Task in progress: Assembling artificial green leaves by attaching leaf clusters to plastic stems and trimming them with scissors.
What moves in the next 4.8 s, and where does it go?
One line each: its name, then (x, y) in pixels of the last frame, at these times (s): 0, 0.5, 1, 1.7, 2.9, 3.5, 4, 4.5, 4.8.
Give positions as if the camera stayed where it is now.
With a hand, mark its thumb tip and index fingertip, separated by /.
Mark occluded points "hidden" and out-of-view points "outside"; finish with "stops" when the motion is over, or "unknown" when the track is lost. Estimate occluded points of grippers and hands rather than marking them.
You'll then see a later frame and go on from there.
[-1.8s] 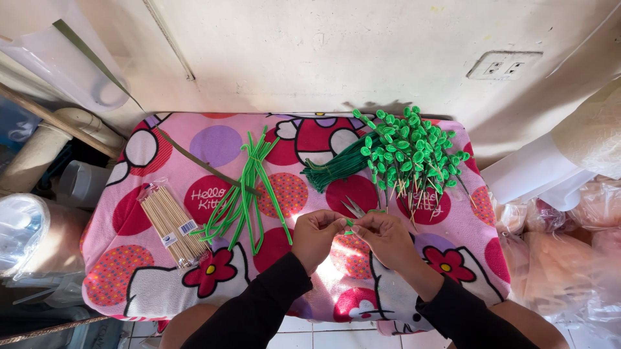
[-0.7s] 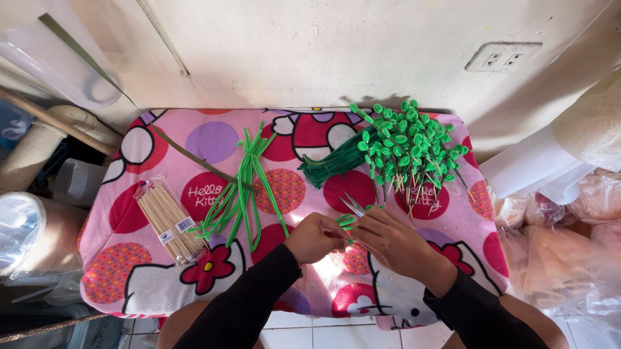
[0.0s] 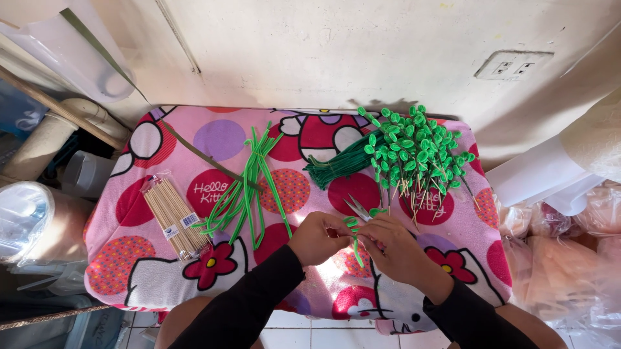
short green pipe cleaner: (355, 238) (352, 244) (364, 224) (377, 216) (363, 231) (361, 221) stops
left hand: (352, 238)/(353, 241) (349, 240)/(349, 245) (356, 234)/(354, 219) (326, 210)/(340, 184) (350, 250)/(355, 249) (362, 229)/(362, 219) (354, 230)/(355, 226) (362, 233)/(359, 214) (358, 224)/(357, 219)
right hand: (358, 239)/(355, 236) (355, 244)/(353, 235) (359, 232)/(357, 231) (370, 228)/(369, 232) (365, 244)/(362, 248) (360, 224)/(358, 229) (352, 231)/(349, 228) (363, 219)/(361, 220) (360, 226)/(356, 224)

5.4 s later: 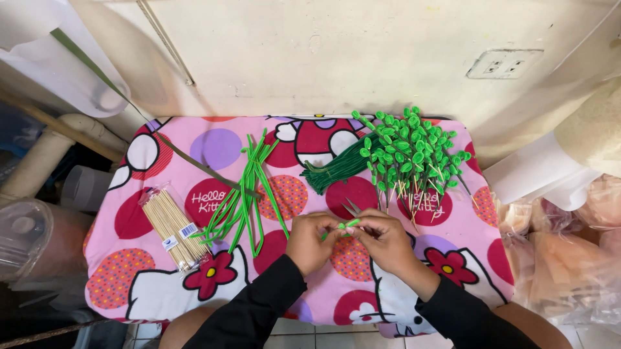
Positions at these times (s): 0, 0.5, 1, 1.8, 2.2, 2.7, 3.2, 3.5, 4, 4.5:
short green pipe cleaner: (347, 224) (351, 219) (346, 225) (348, 229) (348, 228) (346, 229) (350, 229) (351, 234) (348, 244) (371, 209)
left hand: (346, 232)/(345, 231) (348, 228)/(350, 225) (340, 231)/(345, 229) (344, 240)/(349, 237) (339, 238)/(344, 236) (336, 238)/(342, 234) (340, 241)/(346, 238) (352, 245)/(356, 237) (337, 248)/(340, 245) (328, 232)/(329, 227)
right hand: (348, 230)/(346, 230) (353, 220)/(351, 223) (351, 226)/(341, 226) (358, 239)/(349, 236) (349, 234)/(359, 241) (355, 237)/(351, 236) (354, 237)/(362, 241) (361, 237)/(354, 234) (354, 249)/(368, 260) (380, 216)/(376, 208)

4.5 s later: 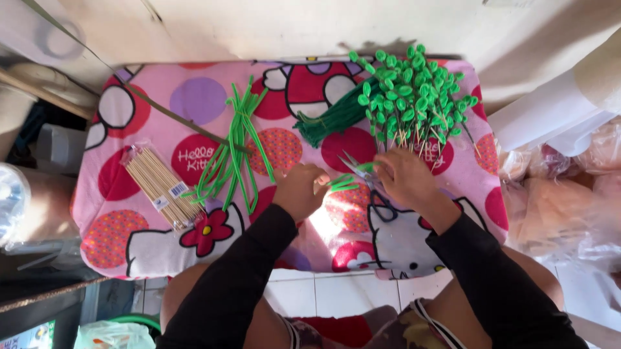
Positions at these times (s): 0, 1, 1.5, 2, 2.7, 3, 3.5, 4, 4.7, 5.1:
short green pipe cleaner: hidden (342, 182) (354, 186) (342, 195) (344, 180) (350, 182) (352, 178) (354, 184) (354, 185) (350, 188)
left hand: (325, 188)/(326, 182) (316, 197)/(320, 192) (346, 201)/(350, 193) (338, 187)/(340, 190) (338, 176)/(340, 177) (346, 186)/(345, 184) (348, 178)/(350, 177) (343, 189)/(345, 191) (349, 189)/(350, 185) (342, 197)/(343, 195)
right hand: (380, 169)/(375, 161) (362, 187)/(362, 183) (363, 189)/(363, 188) (356, 187)/(353, 189) (351, 180)/(349, 180) (357, 185)/(353, 182) (357, 182)/(353, 179) (360, 187)/(356, 184) (359, 191)/(353, 189) (359, 193)/(354, 191)

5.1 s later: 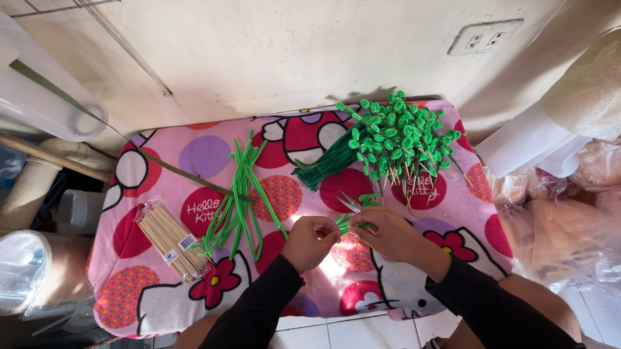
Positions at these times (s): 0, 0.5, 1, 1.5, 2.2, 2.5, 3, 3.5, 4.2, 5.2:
short green pipe cleaner: (346, 227) (346, 217) (342, 221) (350, 244) (353, 213) (357, 212) (354, 219) (351, 212) (350, 228) (354, 213)
left hand: (341, 236)/(341, 234) (341, 245)/(345, 242) (342, 237)/(345, 233) (340, 240)/(339, 239) (334, 230)/(339, 223) (351, 226)/(349, 218) (345, 244)/(348, 239) (346, 228)/(351, 228) (337, 243)/(339, 241) (350, 222)/(350, 216)
right hand: (355, 232)/(350, 230) (346, 232)/(346, 235) (347, 232)/(341, 229) (350, 237)/(347, 231) (349, 231)/(349, 239) (347, 224)/(347, 228) (353, 236)/(353, 238) (346, 221)/(346, 224) (344, 234)/(350, 237) (354, 216)/(350, 217)

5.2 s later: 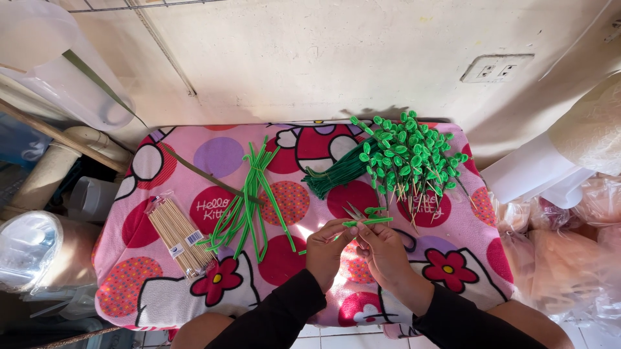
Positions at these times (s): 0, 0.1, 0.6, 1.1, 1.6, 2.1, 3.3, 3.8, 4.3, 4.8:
short green pipe cleaner: (361, 222) (361, 222) (351, 223) (353, 229) (357, 222) (354, 228) (356, 237) (353, 234) (356, 231) (354, 228)
left hand: (357, 230)/(358, 224) (357, 229)/(357, 223) (344, 224)/(343, 222) (346, 242)/(345, 240) (353, 228)/(352, 222) (350, 237)/(354, 235) (356, 247)/(358, 243) (347, 239)/(352, 234) (349, 236)/(354, 231) (353, 232)/(356, 227)
right hand: (360, 226)/(357, 227) (358, 226)/(357, 231) (354, 228)/(353, 228) (353, 238)/(354, 239) (360, 220)/(357, 223) (357, 234)/(356, 234) (360, 243)/(360, 245) (363, 237)/(353, 225) (359, 234)/(361, 246) (364, 225)/(357, 223)

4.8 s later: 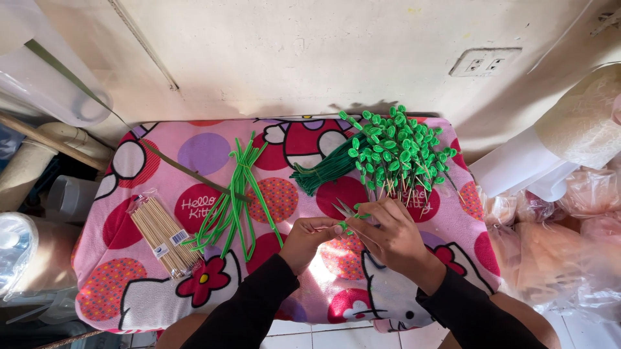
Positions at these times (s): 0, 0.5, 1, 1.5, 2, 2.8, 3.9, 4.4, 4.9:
short green pipe cleaner: (344, 226) (347, 233) (342, 230) (338, 224) (339, 235) (366, 210) (357, 208) stops
left hand: (344, 229)/(347, 225) (340, 238)/(346, 232) (337, 235)/(340, 226) (337, 231)/(339, 224) (333, 240)/(338, 234) (324, 227)/(327, 224) (317, 243)/(319, 233) (331, 235)/(334, 230) (348, 245)/(347, 244)
right hand: (355, 223)/(348, 221) (351, 238)/(353, 245) (349, 238)/(347, 236) (342, 227)/(345, 221) (346, 246)/(353, 250) (366, 218)/(370, 208) (364, 221)/(366, 223) (363, 227)/(364, 233) (344, 226)/(351, 241)

